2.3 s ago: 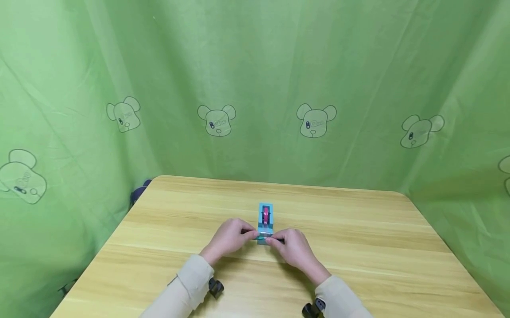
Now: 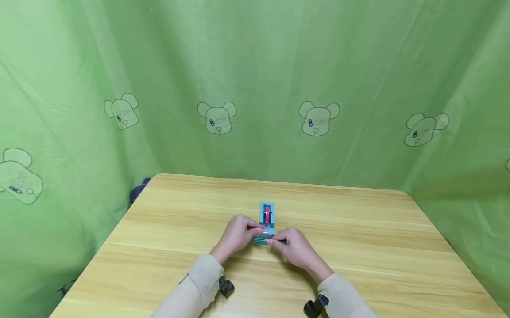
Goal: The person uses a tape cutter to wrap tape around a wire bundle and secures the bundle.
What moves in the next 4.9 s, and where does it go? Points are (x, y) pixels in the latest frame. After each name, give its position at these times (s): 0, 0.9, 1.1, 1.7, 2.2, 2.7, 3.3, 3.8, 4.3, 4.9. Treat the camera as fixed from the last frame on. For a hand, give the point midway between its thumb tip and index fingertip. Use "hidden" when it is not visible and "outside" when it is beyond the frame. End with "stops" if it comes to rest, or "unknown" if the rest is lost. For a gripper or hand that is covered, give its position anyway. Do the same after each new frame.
green wire bundle: (265, 240) (266, 244) (265, 240) (267, 241) (269, 237) (270, 234) (272, 231) stops
left hand: (275, 229) (275, 228) (274, 228) (275, 228) (278, 226) (279, 226) (282, 230) (284, 233) stops
right hand: (280, 242) (280, 244) (278, 242) (281, 242) (284, 240) (285, 236) (285, 234) stops

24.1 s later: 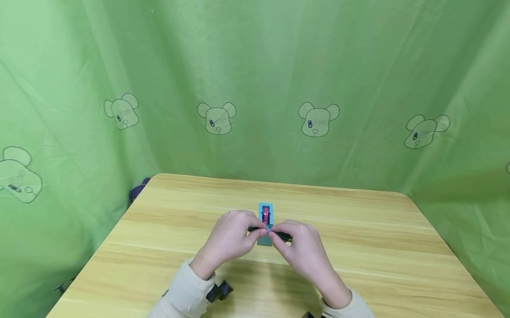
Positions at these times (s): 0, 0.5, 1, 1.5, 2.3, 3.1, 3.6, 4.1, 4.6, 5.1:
left hand: (280, 230) (279, 230) (279, 230) (280, 230) (279, 230) (276, 228) (274, 227) (273, 226) (273, 224) (270, 223)
right hand: (281, 232) (281, 232) (280, 231) (280, 231) (282, 231) (287, 231) (290, 230) (292, 229) stops

